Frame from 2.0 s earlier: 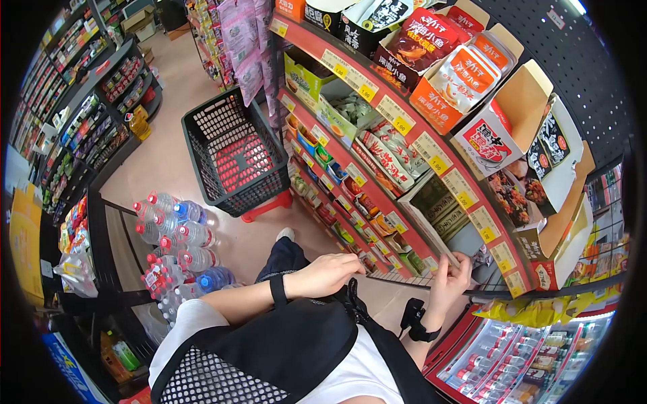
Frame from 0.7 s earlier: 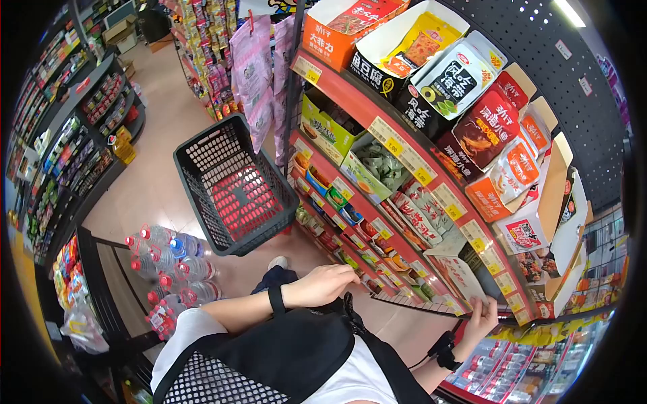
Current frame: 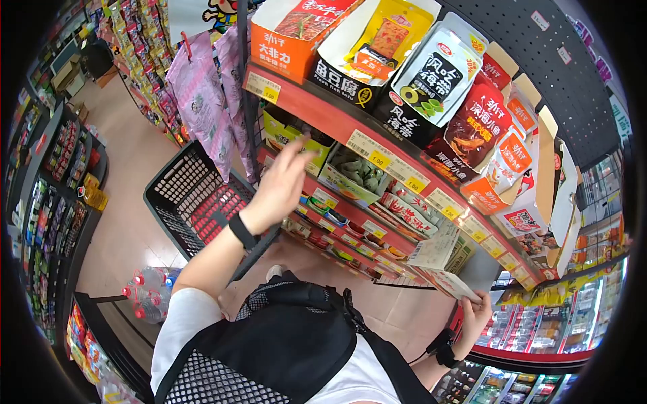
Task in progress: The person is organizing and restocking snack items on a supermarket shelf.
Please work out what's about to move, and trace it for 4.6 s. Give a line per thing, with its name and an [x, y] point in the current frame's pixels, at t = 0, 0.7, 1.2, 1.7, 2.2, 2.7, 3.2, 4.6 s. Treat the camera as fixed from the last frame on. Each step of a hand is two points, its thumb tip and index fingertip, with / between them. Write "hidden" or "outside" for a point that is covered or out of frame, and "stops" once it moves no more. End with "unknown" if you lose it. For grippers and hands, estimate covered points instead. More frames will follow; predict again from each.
white display box of olive-green snack packets: [454, 264] [455, 260] [454, 258] [453, 258] [454, 260] [456, 263] [459, 264] [479, 335]
lime-green cardboard snack box: [295, 139] [288, 139] [290, 136] [295, 136] [296, 137] [296, 141] [285, 165] [462, 284]
left hand: [300, 173]/[315, 153] [287, 177]/[290, 168] [290, 172]/[294, 157] [304, 156]/[303, 142] [311, 152]/[310, 130] [298, 147]/[304, 127] [277, 189]/[283, 175] [440, 326]/[456, 322]
right hand: [466, 297]/[473, 294] [467, 294]/[473, 292] [472, 289]/[478, 289] [472, 288]/[479, 287] [469, 290]/[478, 287] [469, 291]/[476, 292] [471, 291]/[476, 291] [478, 370]/[481, 371]

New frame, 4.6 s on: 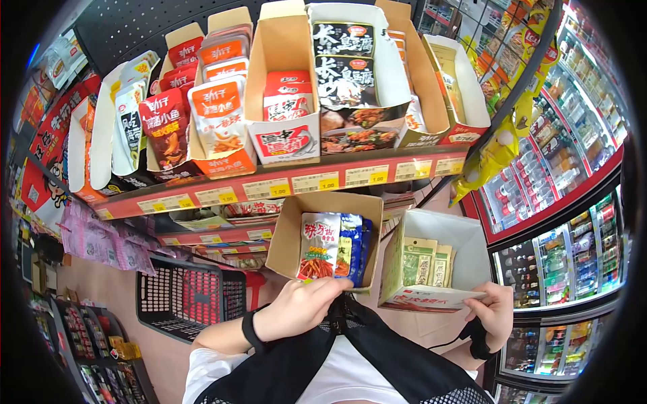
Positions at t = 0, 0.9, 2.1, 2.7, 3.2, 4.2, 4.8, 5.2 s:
white display box of olive-green snack packets: [435, 263] [449, 254] [258, 285] [147, 243] [140, 239] [147, 223] stops
lime-green cardboard snack box: [326, 240] [342, 196] stops
left hand: [330, 298]/[346, 285] [354, 191]/[355, 183] [235, 314]/[226, 303] [152, 304]/[145, 292] [161, 307]/[158, 295] [170, 308]/[169, 298] [195, 305]/[199, 295] [248, 304]/[257, 296]
right hand: [466, 301]/[470, 300] [482, 282]/[484, 281] [300, 308]/[299, 306] [158, 274]/[158, 272] [151, 255]/[152, 252] [158, 228]/[150, 207] [246, 313]/[247, 304] [287, 309]/[292, 301]

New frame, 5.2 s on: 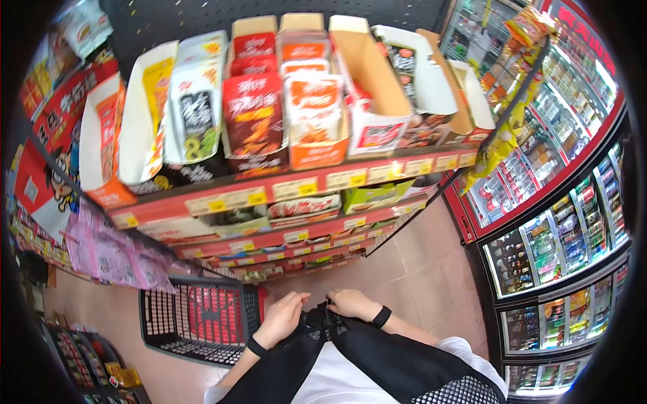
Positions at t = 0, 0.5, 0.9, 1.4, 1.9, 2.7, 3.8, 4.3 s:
left hand: [300, 305]/[308, 296] [355, 295]/[361, 286] [361, 296]/[367, 288] [337, 303]/[342, 293] [303, 313]/[308, 302] [311, 312]/[316, 303] [335, 310]/[340, 300] [332, 311]/[334, 303]
right hand: [327, 308]/[329, 299] [364, 299]/[365, 292] [369, 298]/[369, 292] [352, 303]/[354, 296] [328, 307]/[330, 299] [335, 310]/[338, 303] [353, 305]/[354, 298] [350, 306]/[353, 299]

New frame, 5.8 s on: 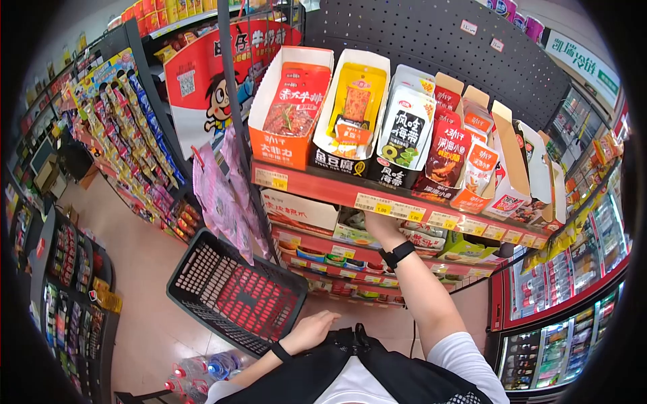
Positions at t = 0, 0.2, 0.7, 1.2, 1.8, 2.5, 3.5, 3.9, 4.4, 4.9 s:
small pale-green snack packet: hidden hidden [365, 222] [356, 277] [347, 275] [353, 284] hidden hidden hidden hidden
left hand: [330, 323]/[337, 316] [325, 323]/[333, 316] [326, 320]/[333, 314] [336, 290]/[342, 269] [351, 290]/[344, 270] [341, 287]/[342, 288] [319, 302]/[327, 297] [317, 305]/[325, 300] [323, 307]/[332, 303] [321, 307]/[329, 303]
right hand: [364, 204]/[365, 196] [361, 207]/[364, 198] [374, 224]/[375, 221] [369, 277]/[371, 275] [359, 288]/[362, 275] [363, 288]/[367, 280] [367, 196]/[366, 188] stops

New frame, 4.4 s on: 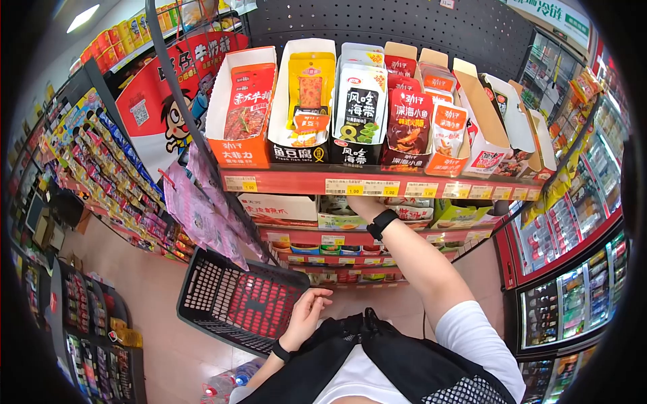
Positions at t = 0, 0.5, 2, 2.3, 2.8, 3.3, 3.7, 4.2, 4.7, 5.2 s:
left hand: [321, 298]/[329, 293] [318, 299]/[326, 294] [409, 296]/[415, 294] [423, 295]/[428, 293] [436, 300]/[440, 297] [435, 305]/[438, 302] [431, 305]/[434, 302] [424, 305]/[427, 301] stops
right hand: [342, 181]/[342, 175] [343, 182]/[345, 173] [414, 300]/[412, 295] [431, 291]/[430, 285] [494, 238]/[495, 231] [484, 206]/[492, 194] [482, 207]/[488, 196] [485, 205]/[492, 192] [486, 203]/[493, 190] [488, 202]/[495, 187]

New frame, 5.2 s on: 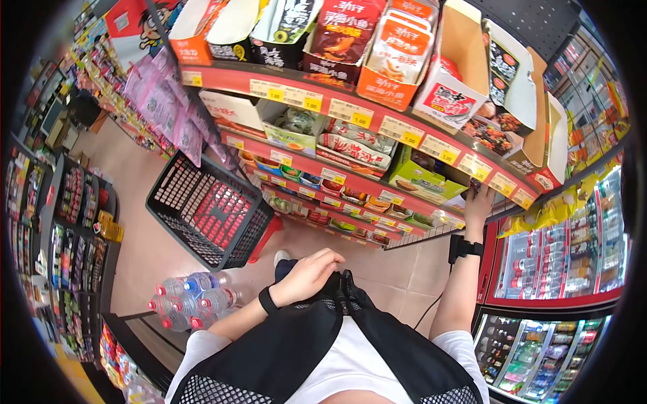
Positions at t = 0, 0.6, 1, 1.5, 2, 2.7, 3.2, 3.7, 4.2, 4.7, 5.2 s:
left hand: [333, 266]/[342, 261] [324, 264]/[330, 259] [311, 258]/[318, 253] [296, 244]/[301, 239] [276, 231]/[282, 227] [252, 221]/[260, 218] [240, 170]/[251, 166] [286, 87]/[297, 47] [303, 75]/[316, 45] [297, 75]/[313, 49] [296, 77]/[313, 56]
right hand: [472, 188]/[486, 174] [476, 189]/[485, 179] [467, 213]/[480, 209] [359, 227]/[360, 216] [357, 152]/[361, 136] [359, 154]/[362, 138] [356, 155]/[363, 141] [351, 159]/[366, 143] [429, 191]/[435, 176] [472, 160]/[513, 134] [470, 142]/[512, 115]

